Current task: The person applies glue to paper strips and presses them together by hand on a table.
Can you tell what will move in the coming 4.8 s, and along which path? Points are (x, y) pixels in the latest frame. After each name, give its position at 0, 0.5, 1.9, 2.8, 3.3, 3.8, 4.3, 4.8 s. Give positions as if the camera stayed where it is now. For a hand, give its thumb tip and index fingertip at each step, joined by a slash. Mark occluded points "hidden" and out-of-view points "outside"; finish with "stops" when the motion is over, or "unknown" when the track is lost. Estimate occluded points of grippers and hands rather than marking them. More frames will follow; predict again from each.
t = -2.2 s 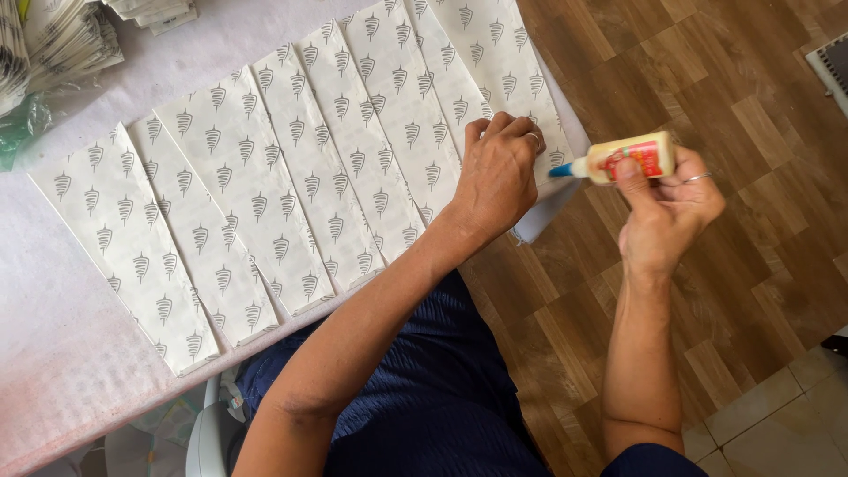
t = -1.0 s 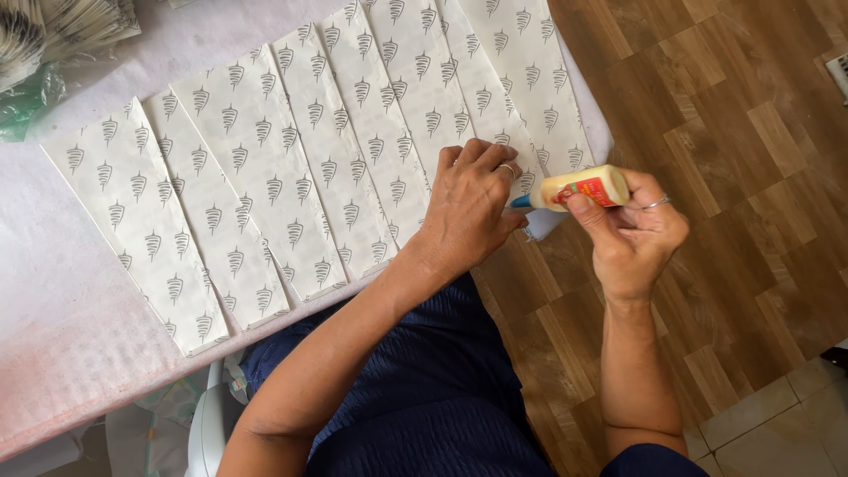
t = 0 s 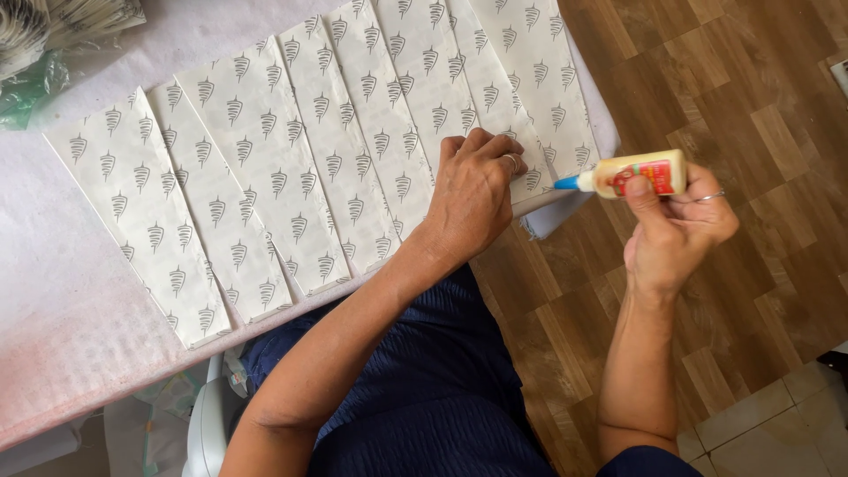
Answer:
glue bottle with blue nozzle: (633, 175) (594, 188) (556, 196) (474, 220) (514, 212) (499, 212) (461, 224) (422, 239)
left hand: (492, 177)/(518, 171) (466, 211)/(460, 199) (442, 204)/(460, 198) (422, 265)/(407, 221) (416, 241)/(405, 218) (392, 223)/(405, 224) (367, 270)/(360, 248) (378, 286)/(356, 247)
right hand: (634, 175)/(656, 177) (599, 192)/(618, 179) (554, 199)/(578, 191) (476, 232)/(495, 215) (518, 217)/(541, 195) (498, 218)/(518, 200) (462, 234)/(484, 212) (426, 249)/(442, 228)

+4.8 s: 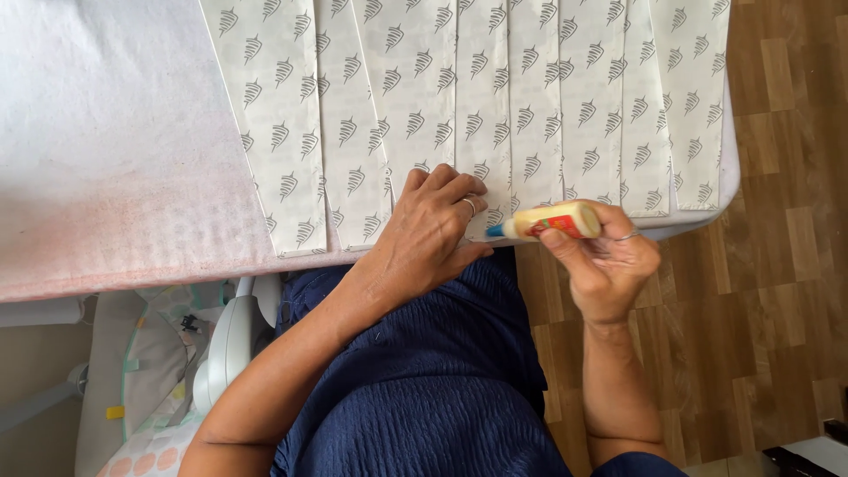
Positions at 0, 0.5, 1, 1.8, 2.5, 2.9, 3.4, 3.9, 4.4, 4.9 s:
glue bottle with blue nozzle: (551, 221) (541, 222) (595, 221) (484, 221) (496, 220) (488, 220) (390, 228) (434, 223) (451, 218) (355, 225)
left hand: (487, 253)/(480, 209) (471, 212)/(480, 209) (464, 204)/(472, 200) (423, 255)/(414, 216) (398, 213)/(411, 221) (358, 227)/(354, 226) (355, 270)/(348, 234) (352, 242)/(348, 231) (324, 228)/(342, 238) (282, 267)/(275, 241)
right hand: (552, 232)/(576, 216) (544, 231)/(566, 215) (600, 227)/(617, 218) (475, 233)/(494, 212) (489, 230)/(510, 212) (483, 232)/(510, 210) (387, 239)/(404, 216) (423, 237)/(445, 211) (444, 227)/(464, 204) (349, 239)/(365, 216)

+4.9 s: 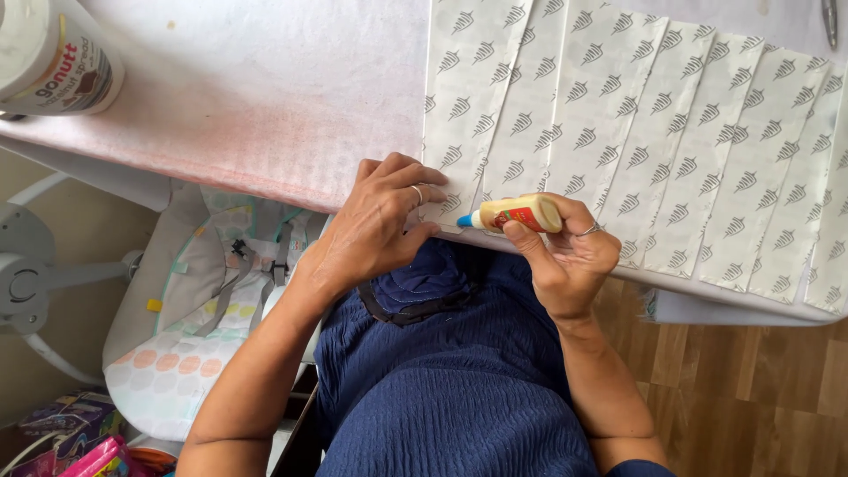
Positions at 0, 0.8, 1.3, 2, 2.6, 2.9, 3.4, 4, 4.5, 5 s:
glue bottle with blue nozzle: (515, 215) (511, 216) (540, 218) outside outside stops
left hand: (435, 230)/(443, 205) (438, 222)/(441, 208) (418, 197)/(438, 208) (424, 167)/(443, 152) (763, 301)/(696, 291) (830, 340)/outside (842, 323)/outside (839, 323)/(817, 321) (802, 304)/(812, 299) (814, 310)/(833, 284)
right hand: (506, 226)/(531, 210) (500, 225)/(526, 203) (538, 227)/(560, 209) outside outside outside outside outside outside outside

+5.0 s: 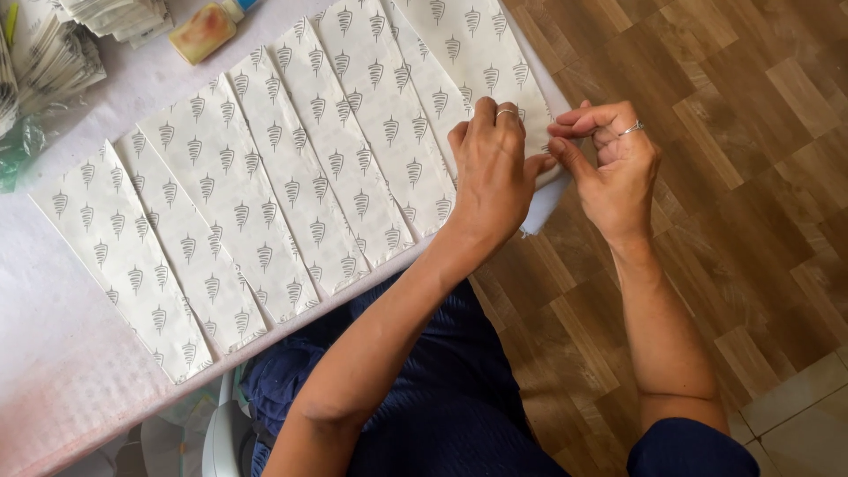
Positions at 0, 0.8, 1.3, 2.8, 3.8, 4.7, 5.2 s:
left hand: (541, 165)/(521, 141) (543, 163)/(522, 145) (525, 172)/(517, 145) (478, 213)/(475, 202) (475, 205)/(469, 198) (479, 200)/(472, 189) (486, 204)/(474, 191)
right hand: (549, 137)/(575, 129) (550, 139)/(573, 130) (524, 153)/(565, 128) (505, 195)/(501, 185) (475, 183)/(504, 169) (478, 180)/(503, 168) (497, 167)/(505, 171)

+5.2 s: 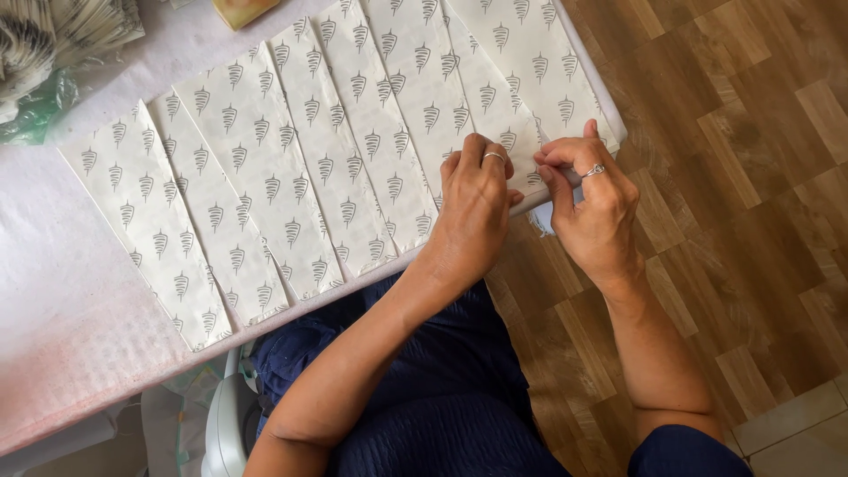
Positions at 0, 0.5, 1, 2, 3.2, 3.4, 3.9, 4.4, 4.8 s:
left hand: (517, 197)/(507, 184) (500, 201)/(522, 189) (457, 234)/(451, 213) (452, 224)/(453, 223) (451, 217)/(454, 205) (464, 215)/(455, 203) (453, 221)/(455, 213) stops
right hand: (537, 160)/(546, 165) (541, 155)/(543, 159) (478, 219)/(472, 200) (480, 197)/(497, 202) (476, 193)/(489, 193) (485, 192)/(490, 196) (481, 189)/(486, 194) (475, 194)/(478, 195) (478, 194)/(474, 191)

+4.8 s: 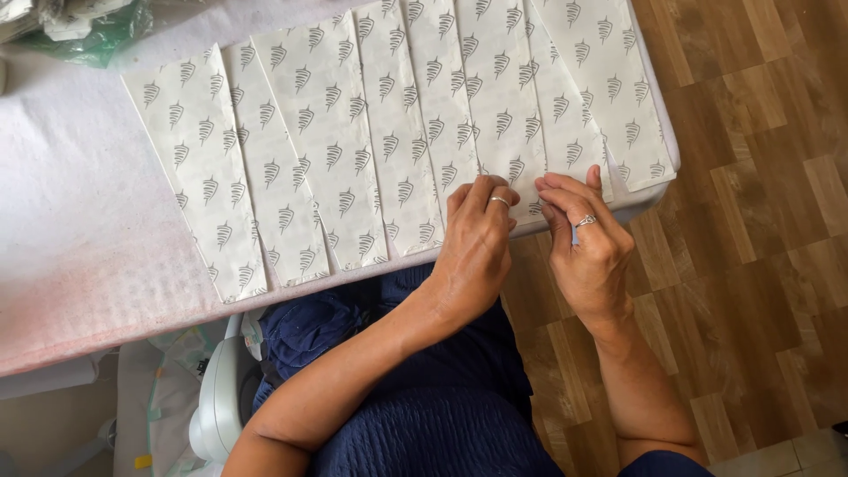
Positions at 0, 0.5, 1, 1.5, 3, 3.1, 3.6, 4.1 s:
left hand: (501, 220)/(513, 215) (446, 247)/(447, 222) (460, 248)/(449, 229) (456, 246)/(451, 244) (449, 237)/(449, 221) (449, 237)/(451, 221) (454, 232)/(455, 224) (432, 254)/(450, 237)
right hand: (544, 197)/(541, 194) (476, 241)/(470, 216) (487, 236)/(484, 226) (491, 232)/(489, 233) (467, 219)/(481, 212) (460, 223)/(483, 208) (485, 212)/(487, 211) (488, 212)/(475, 212)

